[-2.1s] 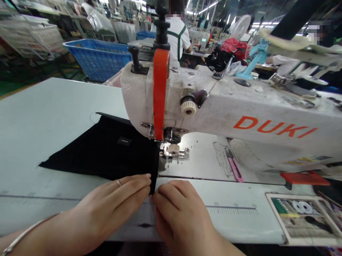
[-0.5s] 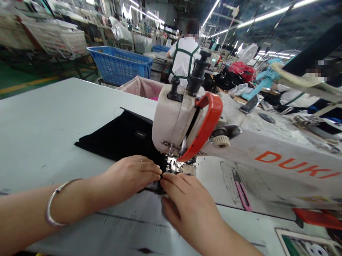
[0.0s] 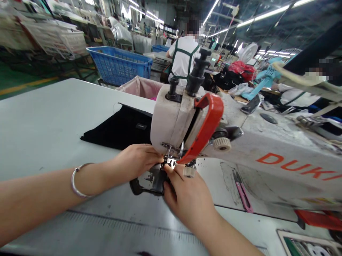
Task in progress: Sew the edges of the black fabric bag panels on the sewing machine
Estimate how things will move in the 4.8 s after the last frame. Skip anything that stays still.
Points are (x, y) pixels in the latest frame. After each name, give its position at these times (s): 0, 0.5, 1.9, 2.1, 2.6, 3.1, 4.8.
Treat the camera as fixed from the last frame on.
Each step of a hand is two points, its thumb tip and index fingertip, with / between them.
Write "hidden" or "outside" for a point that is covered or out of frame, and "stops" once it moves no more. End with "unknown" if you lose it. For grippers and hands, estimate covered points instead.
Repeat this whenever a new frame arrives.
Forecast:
black fabric bag panel with label: (127, 130) (129, 127) (114, 223) (121, 194) (109, 223) (108, 226) (128, 168)
left hand: (158, 158)/(165, 163) (152, 154)/(165, 157) (155, 177)/(164, 177) (151, 229)/(165, 189) outside outside (141, 228)/(159, 230)
right hand: (169, 182)/(164, 169) (182, 175)/(177, 174) (155, 204)/(157, 185) (148, 235)/(149, 214) outside outside (161, 227)/(151, 221)

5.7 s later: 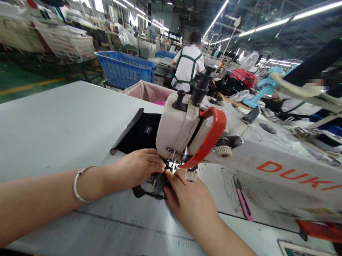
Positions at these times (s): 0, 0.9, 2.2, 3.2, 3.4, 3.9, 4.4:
black fabric bag panel with label: (143, 137) hidden (107, 197) (129, 148) (136, 139) (129, 150) (131, 144)
right hand: (169, 188)/(166, 173) (182, 180)/(180, 180) (170, 216)/(159, 216) (180, 187)/(170, 178) (182, 177)/(182, 183) (172, 185)/(163, 182) (175, 179)/(166, 173)

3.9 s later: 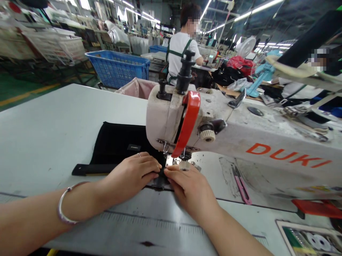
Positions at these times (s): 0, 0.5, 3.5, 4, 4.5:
left hand: (159, 170)/(161, 173) (162, 158)/(161, 164) unknown
right hand: (171, 177)/(162, 175) (173, 172)/(165, 167) unknown

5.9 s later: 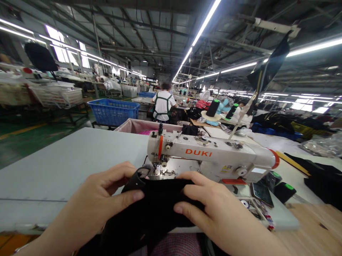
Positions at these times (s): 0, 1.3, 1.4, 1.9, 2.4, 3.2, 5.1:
black fabric bag panel with label: (150, 213) (149, 227) (149, 227) (149, 227) (145, 228) (140, 229) (115, 180)
left hand: (142, 191)/(141, 189) (151, 200)/(155, 188) (152, 200)/(156, 189) (149, 198)/(154, 193) (145, 196)/(144, 201) (144, 198)/(143, 197) unknown
right hand: (178, 206)/(188, 214) (168, 208)/(171, 213) (168, 209)/(172, 212) (173, 205)/(171, 203) (168, 204)/(166, 210) (160, 212)/(159, 209) (151, 184)/(150, 186)

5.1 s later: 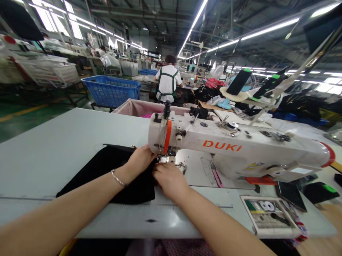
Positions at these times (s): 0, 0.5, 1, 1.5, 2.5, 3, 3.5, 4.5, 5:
black fabric bag panel with label: (111, 173) (116, 177) (118, 176) (117, 175) (119, 175) (122, 175) (121, 176) (121, 176) (124, 165)
right hand: (155, 178)/(154, 179) (157, 182)/(153, 180) (159, 182)/(154, 184) (159, 183)/(153, 183) (168, 178)/(170, 180) (155, 212)/(153, 217) (160, 211)/(158, 218) (160, 216)/(154, 221) (158, 207)/(154, 203)

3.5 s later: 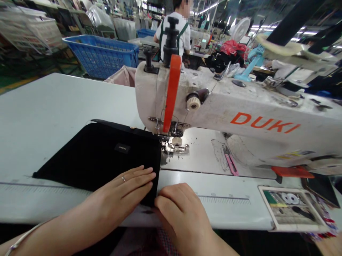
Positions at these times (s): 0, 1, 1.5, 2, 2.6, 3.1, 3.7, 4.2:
black fabric bag panel with label: (107, 160) (108, 160) (111, 146) (117, 131) (122, 117) (121, 116) (107, 191) (114, 194)
left hand: (131, 195)/(155, 187) (135, 206)/(154, 205) (139, 193)/(155, 195) (149, 163)/(157, 167) (154, 140)/(160, 146) (154, 139)/(160, 143) (138, 158)/(156, 153) (144, 160)/(158, 161)
right hand: (158, 206)/(156, 210) (159, 211)/(151, 214) (156, 199)/(151, 193) (157, 178)/(154, 175) (163, 163)/(158, 154) (164, 161)/(158, 158) (176, 151)/(173, 152) (159, 171)/(157, 170)

